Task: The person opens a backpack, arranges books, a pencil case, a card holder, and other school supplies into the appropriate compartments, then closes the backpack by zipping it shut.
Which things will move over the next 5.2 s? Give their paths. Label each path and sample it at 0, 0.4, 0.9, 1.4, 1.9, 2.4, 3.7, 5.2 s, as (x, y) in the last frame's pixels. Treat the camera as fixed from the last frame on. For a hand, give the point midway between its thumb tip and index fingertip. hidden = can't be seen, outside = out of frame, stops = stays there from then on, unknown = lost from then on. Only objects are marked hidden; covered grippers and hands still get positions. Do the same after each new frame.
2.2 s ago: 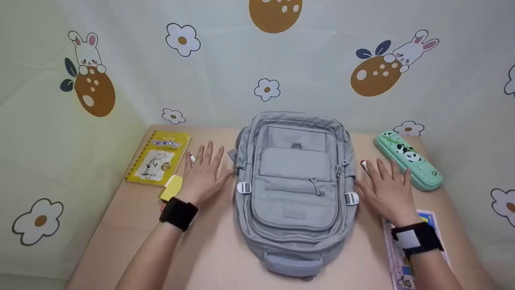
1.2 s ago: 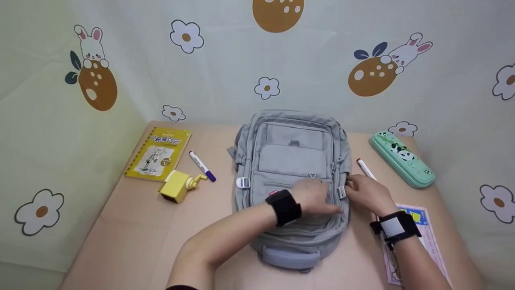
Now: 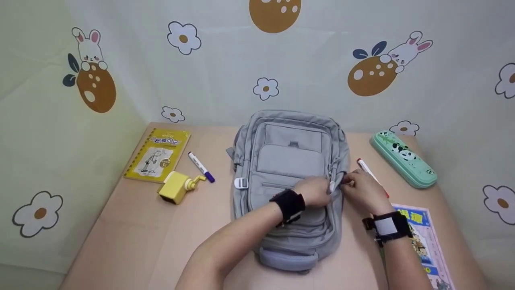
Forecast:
left hand: (322, 199) (325, 199) (325, 201) (327, 223) (311, 240) (310, 237) (280, 239) (255, 239)
right hand: (340, 188) (342, 186) (346, 196) (350, 201) (352, 203) (354, 219) (352, 237) (333, 251)

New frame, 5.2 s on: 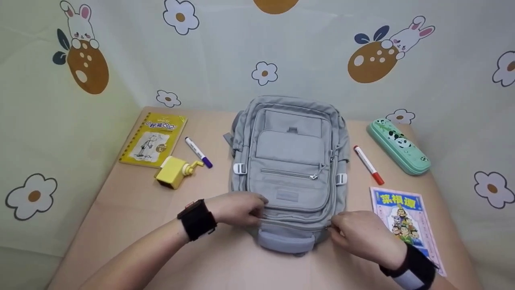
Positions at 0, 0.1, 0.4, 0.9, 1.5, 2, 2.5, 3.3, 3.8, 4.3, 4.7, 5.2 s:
left hand: (254, 223) (252, 221) (254, 220) (255, 219) (263, 224) (287, 228) (278, 228) (249, 220) (250, 223) (249, 224) (240, 221) (224, 201)
right hand: (330, 234) (330, 235) (328, 237) (305, 239) (293, 231) (290, 228) (300, 235) (302, 236) (290, 232) (273, 230) stops

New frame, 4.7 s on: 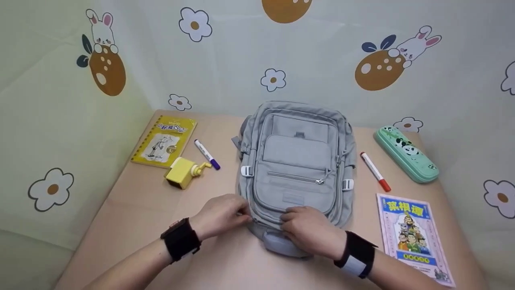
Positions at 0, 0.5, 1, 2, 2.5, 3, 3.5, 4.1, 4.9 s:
left hand: (246, 221) (230, 201) (231, 201) (230, 186) (233, 167) (233, 165) (236, 167) (248, 208) (256, 172)
right hand: (279, 235) (279, 236) (270, 227) (258, 223) (257, 225) (257, 224) (284, 234) (315, 238) (328, 176)

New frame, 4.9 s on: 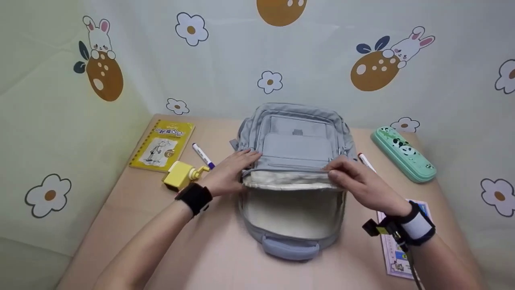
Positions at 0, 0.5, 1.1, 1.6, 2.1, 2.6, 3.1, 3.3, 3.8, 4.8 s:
left hand: (254, 174) (259, 157) (259, 148) (255, 155) (249, 153) (252, 149) stops
right hand: (325, 177) (333, 168) (336, 165) (332, 155) (331, 155) (345, 163) (399, 202) (410, 212) (404, 215) (404, 215)

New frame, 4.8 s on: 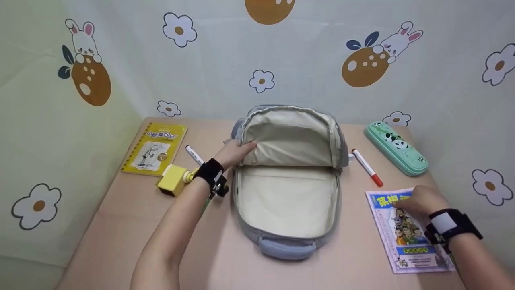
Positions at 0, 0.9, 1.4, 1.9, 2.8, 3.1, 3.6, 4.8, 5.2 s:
pink and blue illustrated book: (405, 230) (405, 227) (405, 226) (382, 212) (294, 192) (294, 194) (288, 199) (295, 181) (293, 184)
left hand: (247, 150) (251, 149) (251, 148) (251, 148) (253, 145) stops

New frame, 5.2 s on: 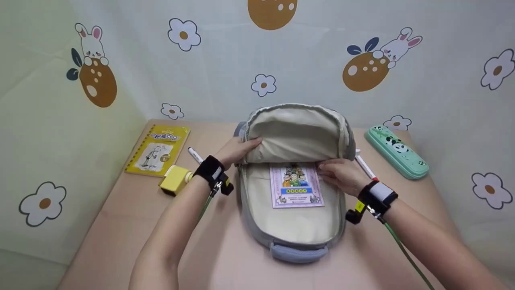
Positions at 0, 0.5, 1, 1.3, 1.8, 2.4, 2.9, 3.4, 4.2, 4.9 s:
yellow diary book: (158, 150) (158, 150) (158, 150) (158, 150) (158, 150) (158, 150) (159, 149) (159, 149) (160, 143) (162, 137)
left hand: (257, 146) (257, 146) (256, 146) (256, 147) (254, 147) (213, 136) (153, 153) (146, 166) unknown
right hand: (316, 170) (357, 160) (334, 152) (331, 156) (330, 154) stops

